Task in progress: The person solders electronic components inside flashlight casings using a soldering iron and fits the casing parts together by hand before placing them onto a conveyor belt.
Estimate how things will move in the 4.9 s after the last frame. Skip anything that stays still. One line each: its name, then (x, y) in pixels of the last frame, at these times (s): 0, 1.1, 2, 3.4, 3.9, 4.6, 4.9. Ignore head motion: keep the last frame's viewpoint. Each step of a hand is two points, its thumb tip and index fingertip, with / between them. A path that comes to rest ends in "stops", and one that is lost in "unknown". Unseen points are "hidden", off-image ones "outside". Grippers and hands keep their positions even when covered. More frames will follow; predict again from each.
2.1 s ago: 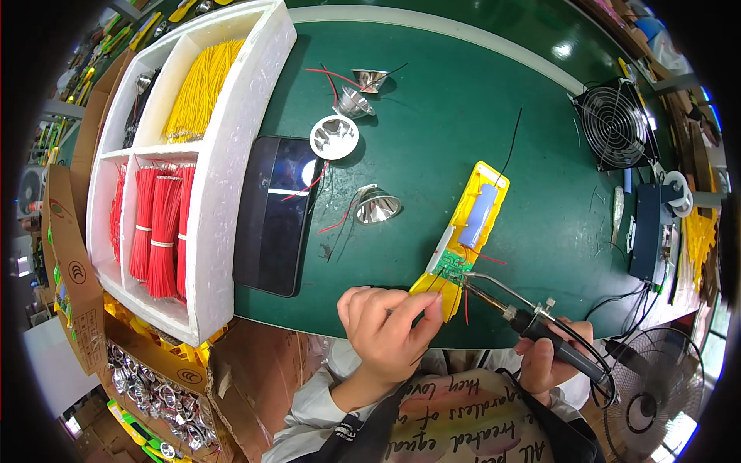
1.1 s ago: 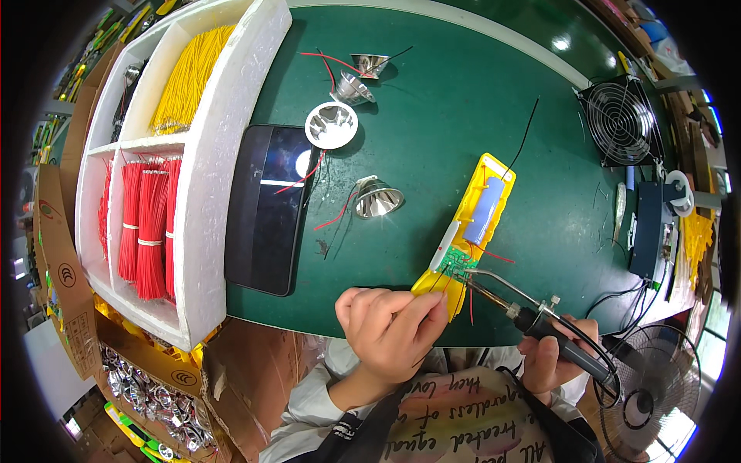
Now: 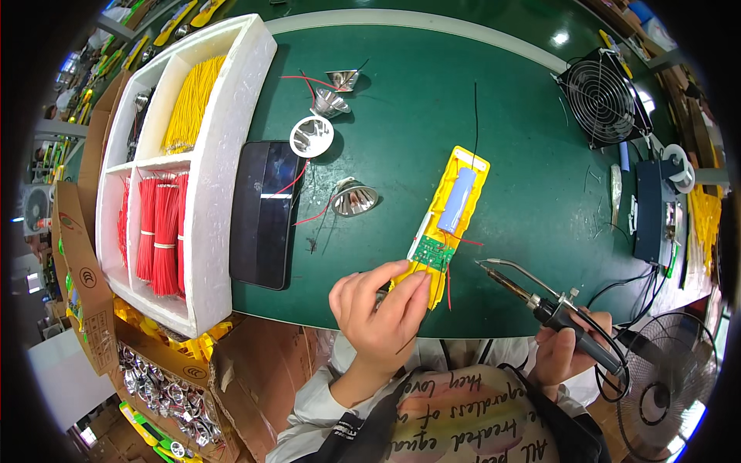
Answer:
soldering iron: (560, 321) (602, 272) hidden hidden hidden (608, 293) (609, 302)
yellow flashlight casing half with battery and circuit board: (448, 222) (460, 106) outside stops
yellow flashlight casing half with battery, circuit board and wired reflector: hidden hidden outside hidden outside (502, 221) (482, 230)
green flashlight casing half with black panel: hidden hidden outside hidden outside (478, 244) (459, 240)
left hand: (422, 281)/(417, 275) (446, 163)/(415, 125) (99, 279)/(92, 252) (181, 432)/(182, 440) (160, 450)/(158, 448) (451, 236)/(496, 243) (421, 245)/(458, 258)
right hand: (562, 332)/(576, 314) (604, 274)/(607, 271) (538, 165)/(537, 164) (551, 218)/(552, 217) (580, 224)/(579, 223) (614, 301)/(616, 297) (614, 310)/(615, 304)

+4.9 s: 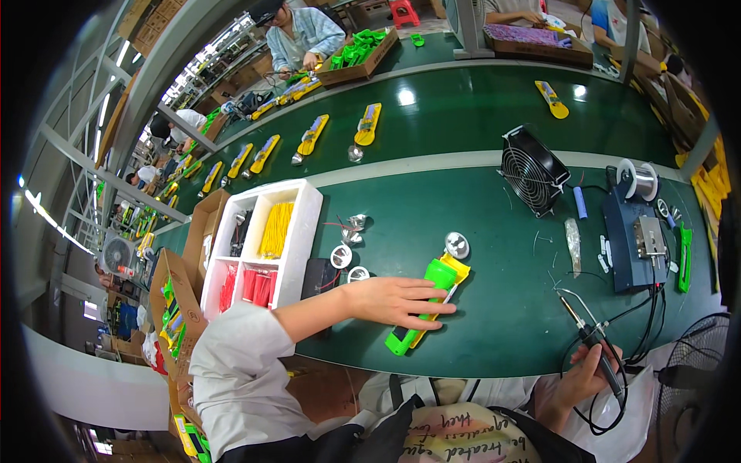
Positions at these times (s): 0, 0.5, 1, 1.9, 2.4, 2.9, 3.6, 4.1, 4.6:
soldering iron: (592, 339) (588, 321) (585, 319) (592, 326) (587, 327) (584, 328) (586, 332) (581, 331) (579, 333)
yellow flashlight casing half with battery, circuit board and wired reflector: (440, 299) (434, 301) (434, 301) (419, 334) stops
green flashlight casing half with black panel: (421, 306) (407, 291) (400, 279) (397, 303) stops
left hand: (410, 314)/(434, 321) (409, 318)/(398, 297) (405, 307)/(394, 289) (418, 346)/(416, 320) (408, 339)/(406, 325) (403, 342)/(402, 333) (407, 357)/(404, 351) (411, 349)/(416, 344) (421, 350)/(418, 343)
right hand: (598, 345)/(601, 340) (595, 324)/(597, 319) (593, 323)/(596, 318) (599, 330)/(600, 326) (595, 331)/(596, 327) (591, 331)/(592, 328) stops

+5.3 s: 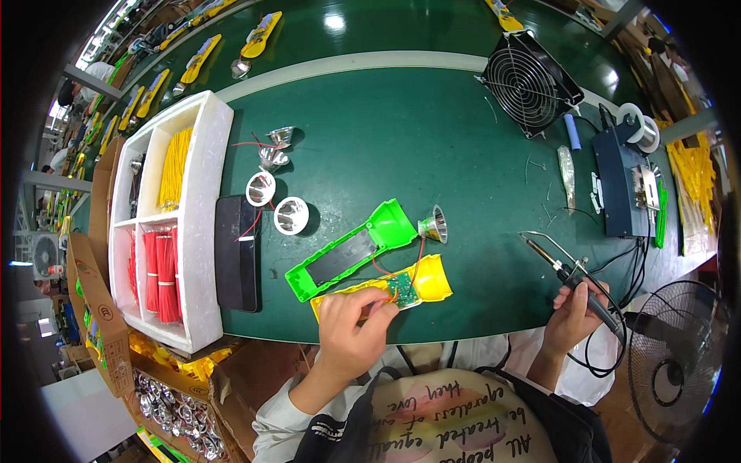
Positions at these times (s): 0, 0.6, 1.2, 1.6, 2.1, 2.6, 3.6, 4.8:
soldering iron: (573, 281) (569, 280) (576, 296) (530, 303) (513, 306) (510, 305) (507, 304) hidden
left hand: (382, 310)/(390, 304) (378, 307)/(385, 304) (389, 309)/(388, 304) (394, 316)/(392, 311) stops
right hand: (583, 282)/(585, 278) (576, 282)/(581, 282) (584, 302)/(588, 291) (533, 317)/(552, 290) (505, 315)/(524, 296) (503, 316)/(521, 291) (501, 318)/(525, 289) unknown

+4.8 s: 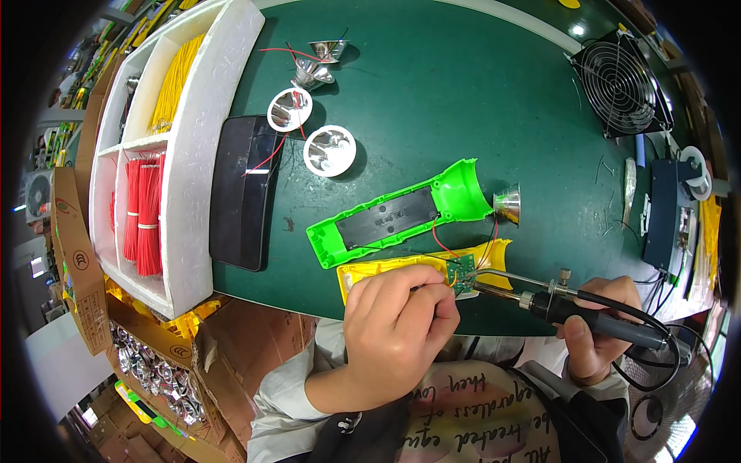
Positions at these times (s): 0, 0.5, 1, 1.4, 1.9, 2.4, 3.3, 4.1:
soldering iron: hidden (565, 311) (569, 310) (568, 309) (602, 297) (603, 294) (601, 293) (600, 289)
left hand: (436, 302)/(441, 294) (436, 301)/(441, 293) (435, 302)/(440, 294) (435, 301)/(441, 293) (436, 296)/(441, 290) (434, 296)/(435, 285) (434, 295)/(453, 254) (436, 292)/(454, 255)

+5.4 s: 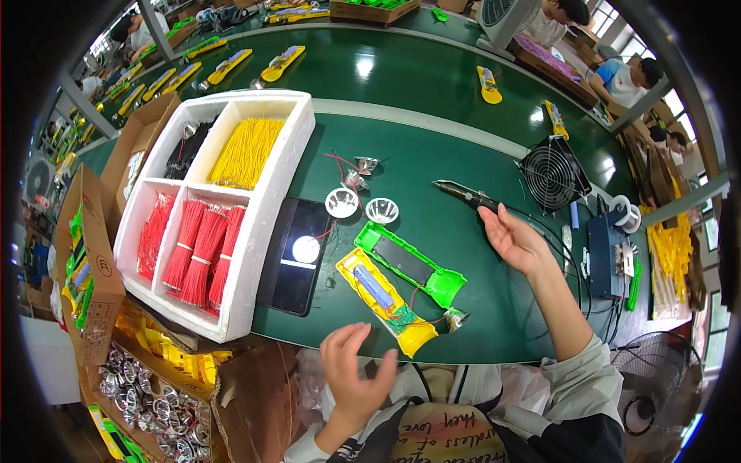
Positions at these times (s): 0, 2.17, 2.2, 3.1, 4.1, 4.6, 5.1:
yellow flashlight casing half with battery, circuit board and wired reflector: (384, 301) (358, 325) (357, 326) (350, 331) (349, 332) (346, 331) (343, 328)
green flashlight casing half with black panel: (409, 263) (389, 346) (388, 346) (381, 351) stops
left hand: (389, 354)/(372, 325) (359, 343)/(325, 319) (359, 345)/(324, 320) (355, 355)/(332, 345) (358, 352)/(329, 344) (355, 354)/(329, 344) (349, 356)/(328, 342)
right hand: (503, 203)/(491, 205) (378, 330)/(337, 312) (377, 332)/(338, 313) (370, 344)/(331, 327) (368, 338)/(331, 328) (361, 339)/(324, 320) (361, 338)/(323, 317)

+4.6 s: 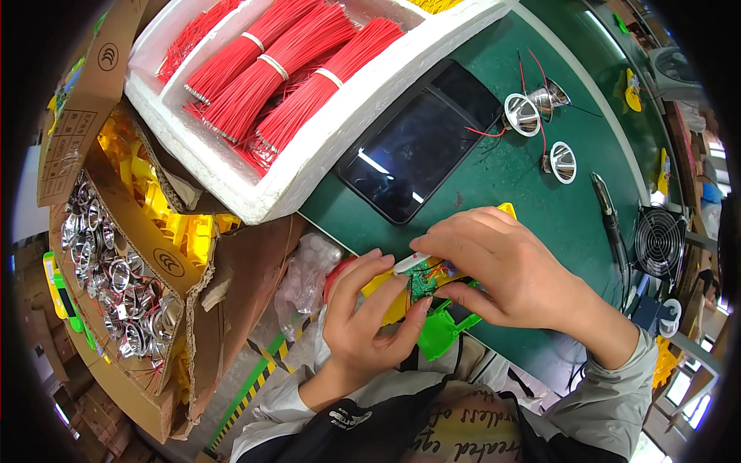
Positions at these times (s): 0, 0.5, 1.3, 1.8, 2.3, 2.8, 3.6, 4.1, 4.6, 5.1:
soldering iron: (613, 227) (613, 227) (613, 227) (613, 227) (613, 227) (613, 227) (613, 227) (611, 237) (626, 279) (600, 357)
yellow flashlight casing half with battery, circuit board and wired reflector: (435, 270) (437, 266) (463, 238) (468, 230) (473, 243) (466, 242) (549, 5) (576, 11) stops
green flashlight casing half with black panel: (456, 315) (454, 313) (464, 283) (490, 284) (463, 223) (468, 219) outside outside stops
yellow flashlight casing half with battery and circuit board: (632, 90) (632, 90) (632, 90) (632, 90) (632, 90) (632, 90) (632, 90) (632, 90) (632, 90) (610, 55)
left hand: (421, 299)/(404, 276) (410, 297)/(401, 270) (417, 267)/(411, 218) (426, 324)/(440, 292) (423, 255)/(384, 204) (429, 263)/(429, 197) (544, 14)/outside (591, 212)/(602, 201) (614, 281)/(618, 277) (600, 65)/(588, 48)
right hand: (450, 289)/(426, 245) (452, 289)/(431, 242) (526, 347)/(549, 318) (520, 273)/(530, 252) (492, 205)/(507, 172) (541, 321)/(563, 293) (535, 338)/(541, 330) (547, 311)/(550, 301) (619, 305)/(606, 273) (598, 364)/(597, 353)

